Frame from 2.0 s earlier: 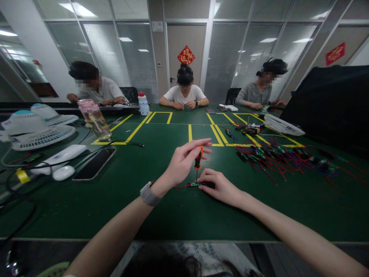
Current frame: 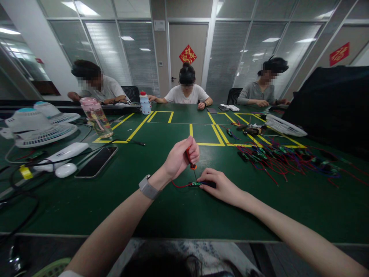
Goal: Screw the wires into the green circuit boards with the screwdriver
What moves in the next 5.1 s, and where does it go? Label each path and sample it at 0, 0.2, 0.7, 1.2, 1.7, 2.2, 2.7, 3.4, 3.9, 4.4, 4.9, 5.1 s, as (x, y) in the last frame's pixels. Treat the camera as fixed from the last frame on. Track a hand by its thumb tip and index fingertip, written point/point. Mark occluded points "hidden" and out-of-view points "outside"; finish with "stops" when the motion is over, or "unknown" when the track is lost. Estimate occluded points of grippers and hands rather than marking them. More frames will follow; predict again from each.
left hand: (195, 135)/(190, 153) (195, 135)/(189, 153) (189, 134)/(180, 154) (188, 133)/(178, 155) (186, 136)/(177, 156) (186, 136)/(176, 155) (185, 136)/(177, 155) (187, 136)/(177, 155) (185, 140)/(188, 150) (192, 141)/(201, 145) (195, 142)/(200, 148) (197, 142)/(200, 148)

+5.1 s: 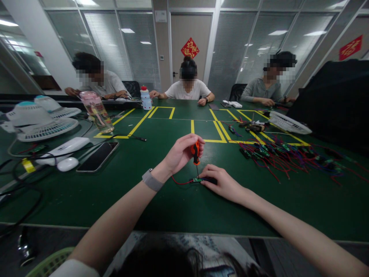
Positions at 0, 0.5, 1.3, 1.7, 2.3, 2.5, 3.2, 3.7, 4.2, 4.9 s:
left hand: (199, 138)/(203, 144) (202, 141)/(202, 144) (205, 147)/(196, 147) (207, 151)/(193, 147) (200, 136)/(196, 147) (194, 135)/(197, 148) (202, 142)/(204, 147) (206, 147)/(204, 148) (206, 144)/(198, 143) (197, 136)/(209, 141)

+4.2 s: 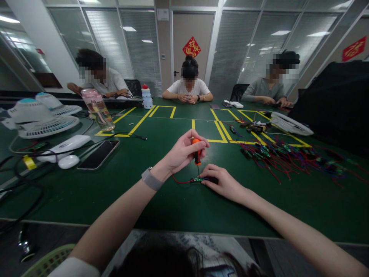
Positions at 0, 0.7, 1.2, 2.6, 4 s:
left hand: (207, 144)/(200, 142) (198, 136)/(210, 141) (207, 145)/(212, 138) (208, 143)/(212, 143) (204, 140)/(212, 137)

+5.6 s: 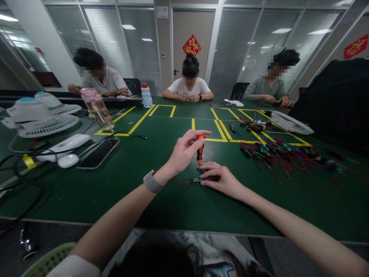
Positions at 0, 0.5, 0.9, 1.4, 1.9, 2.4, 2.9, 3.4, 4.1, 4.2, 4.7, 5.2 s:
orange and black screwdriver: (199, 157) (200, 157) (202, 158) (200, 158) (202, 157) (201, 156) (198, 147) (197, 144) (195, 146) stops
green circuit board with wires: (197, 181) (197, 181) (197, 181) (196, 181) (197, 181) (197, 179) (197, 167) (195, 163) stops
left hand: (204, 138)/(212, 135) (203, 138)/(212, 135) (208, 143)/(217, 134) (211, 145)/(213, 138) (208, 143)/(215, 139) (204, 139)/(215, 135) (202, 135)/(207, 127) (201, 133)/(204, 126) (198, 132)/(203, 128) (196, 131)/(203, 123) (189, 128)/(194, 120) (195, 131)/(197, 124)
right hand: (201, 184)/(199, 179) (202, 184)/(199, 179) (201, 184)/(199, 179) (201, 183)/(199, 180) (201, 183)/(199, 179) (202, 181)/(201, 179) (201, 169)/(200, 167) (200, 165)/(199, 163) stops

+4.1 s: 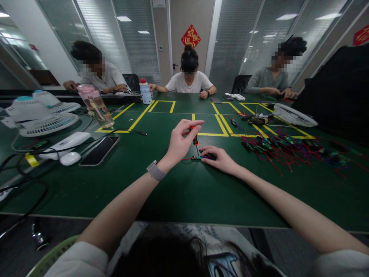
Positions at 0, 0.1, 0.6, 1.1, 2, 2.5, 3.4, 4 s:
left hand: (198, 126)/(204, 122) (196, 125)/(203, 118) (189, 123)/(194, 114) (195, 126)/(197, 119) (194, 126)/(201, 117) (197, 127)/(201, 118) (197, 127)/(200, 121) (197, 127)/(204, 120)

